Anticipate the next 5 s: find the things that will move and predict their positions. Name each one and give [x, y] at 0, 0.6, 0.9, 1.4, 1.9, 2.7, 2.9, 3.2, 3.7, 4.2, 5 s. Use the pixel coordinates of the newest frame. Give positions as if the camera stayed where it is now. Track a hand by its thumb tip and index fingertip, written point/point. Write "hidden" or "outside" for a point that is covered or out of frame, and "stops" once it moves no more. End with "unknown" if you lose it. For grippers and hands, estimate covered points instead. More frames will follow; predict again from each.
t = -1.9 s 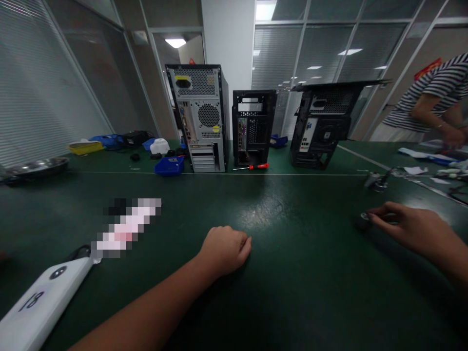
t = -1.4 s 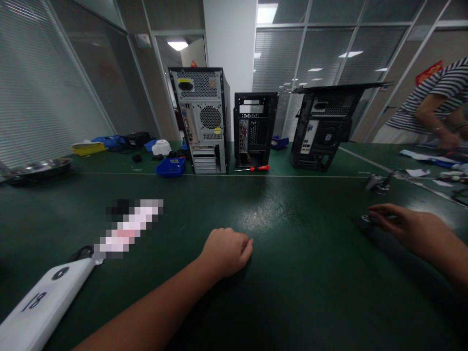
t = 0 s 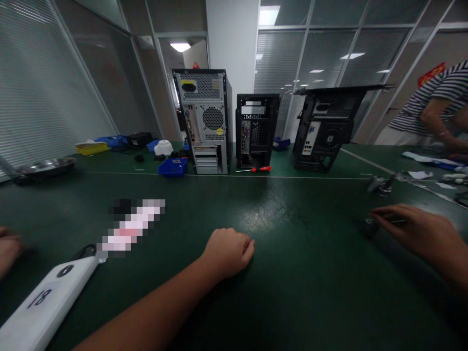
small dark metal cylindrical part: [370, 227] [368, 226] [368, 228] [365, 229] [365, 228] [366, 230] [369, 230] [366, 228] [363, 226] [343, 234] [295, 252]
left hand: [255, 241]/[241, 254] [255, 241]/[242, 254] [255, 241]/[242, 254] [255, 241]/[242, 254] [254, 242]/[242, 254] [254, 241]/[241, 253] [254, 241]/[241, 254] [254, 241]/[241, 254] [255, 242]/[242, 254] [254, 242]/[242, 254] [270, 251]/[260, 256]
right hand: [376, 221]/[374, 214] [371, 222]/[367, 215] [368, 223]/[368, 217] [366, 223]/[366, 217] [371, 225]/[369, 217] [369, 219]/[368, 218] [372, 219]/[368, 221] [371, 225]/[364, 220] [368, 219]/[361, 217] [352, 232]/[344, 229] [295, 261]/[284, 245]

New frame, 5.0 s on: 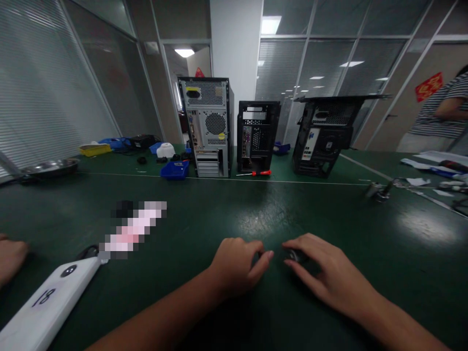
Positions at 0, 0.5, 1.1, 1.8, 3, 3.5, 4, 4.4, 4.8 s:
small dark metal cylindrical part: [294, 256] [280, 269] [322, 243] [353, 223] [367, 229] stops
small dark gray metal piece: [256, 258] [258, 261] [261, 263] [258, 267] stops
left hand: [270, 255]/[260, 260] [271, 266]/[265, 269] [272, 266]/[269, 260] [270, 267]/[269, 266] stops
right hand: [294, 265]/[284, 250] [275, 278]/[262, 252] [281, 270]/[276, 264] [356, 218]/[353, 217] [372, 222]/[372, 220] [373, 222]/[370, 218] [371, 223]/[372, 221] [372, 222]/[368, 221] [369, 223]/[371, 225]

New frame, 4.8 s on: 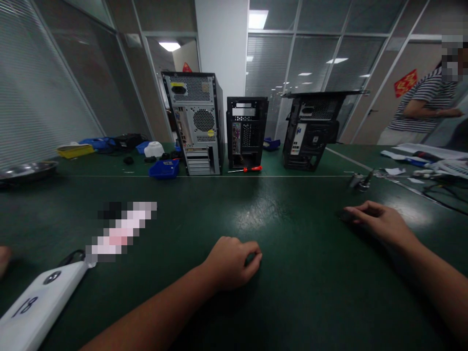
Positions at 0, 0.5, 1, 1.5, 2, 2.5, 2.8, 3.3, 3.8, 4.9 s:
small dark metal cylindrical part: [347, 216] [342, 212] [313, 225] [268, 244] [302, 230] [328, 218] [340, 213] [348, 216] stops
left hand: [259, 258]/[258, 258] [258, 259]/[257, 258] [262, 258]/[256, 251] [258, 253]/[255, 255] [263, 262]/[255, 267] [262, 258]/[250, 267] [261, 258]/[248, 267] stops
right hand: [348, 210]/[350, 212] [342, 215]/[341, 206] [280, 254]/[264, 239] [276, 251]/[262, 229] [266, 263]/[264, 259] [318, 218]/[313, 216] [346, 207]/[341, 207] [352, 206]/[352, 202] [354, 208]/[352, 204] [352, 210]/[353, 212]

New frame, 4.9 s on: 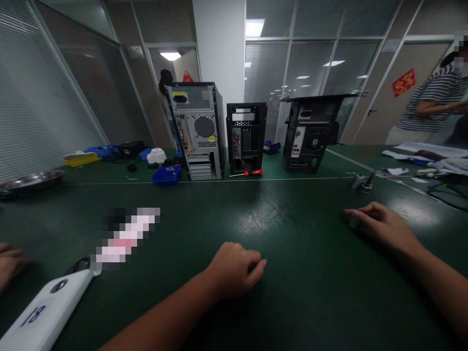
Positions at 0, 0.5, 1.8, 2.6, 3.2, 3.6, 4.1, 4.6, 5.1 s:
small dark metal cylindrical part: [352, 221] [355, 223] hidden [274, 263] [309, 240] [327, 229] [345, 217] [354, 218] [352, 218]
left hand: [264, 262]/[250, 273] [264, 264]/[250, 273] [266, 264]/[262, 264] [268, 268]/[266, 266] [265, 265]/[261, 264] stops
right hand: [356, 211]/[357, 214] [358, 216]/[371, 221] [282, 263]/[270, 257] [268, 277]/[262, 259] [271, 268]/[268, 262] [301, 229]/[298, 228] [348, 208]/[342, 210] [370, 200]/[361, 204] [354, 209]/[354, 208]

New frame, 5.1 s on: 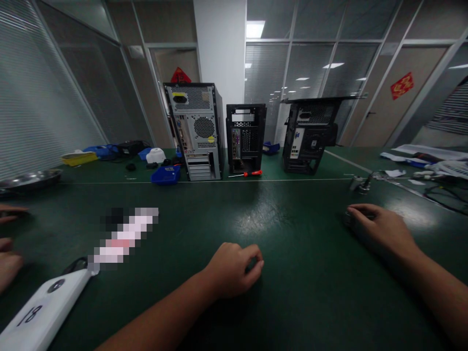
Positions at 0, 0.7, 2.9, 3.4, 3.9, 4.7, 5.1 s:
small dark metal cylindrical part: [350, 219] [353, 221] [353, 222] [351, 222] [326, 234] [266, 261] [264, 261]
right hand: [352, 211]/[351, 210] [354, 211]/[352, 210] [350, 212]/[354, 216] [348, 213]/[351, 216] [340, 223]/[341, 220] [261, 267]/[256, 251] [262, 271]/[254, 256]

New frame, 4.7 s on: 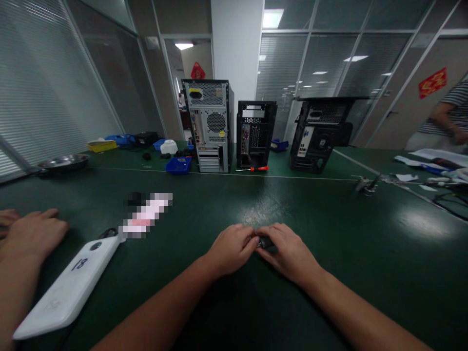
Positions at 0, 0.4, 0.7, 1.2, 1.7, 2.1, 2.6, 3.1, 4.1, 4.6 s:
small dark metal cylindrical part: [265, 244] [263, 244] [275, 233] [259, 245] [315, 228] [347, 217] [351, 218] [349, 217] [347, 215] [351, 220]
small dark gray metal piece: hidden [247, 246] [244, 239] [246, 249] [239, 237] stops
left hand: [257, 239]/[252, 245] [258, 246]/[252, 253] [252, 240]/[250, 246] [258, 248]/[249, 257] [250, 235]/[253, 238] [249, 234]/[251, 238] stops
right hand: [260, 247]/[256, 235] [260, 251]/[254, 238] [275, 239]/[262, 225] [261, 246]/[258, 246] [331, 211]/[332, 211] [348, 209]/[350, 209] [353, 211]/[357, 211] [354, 208]/[359, 209] [351, 208]/[355, 209] [350, 212]/[353, 212]

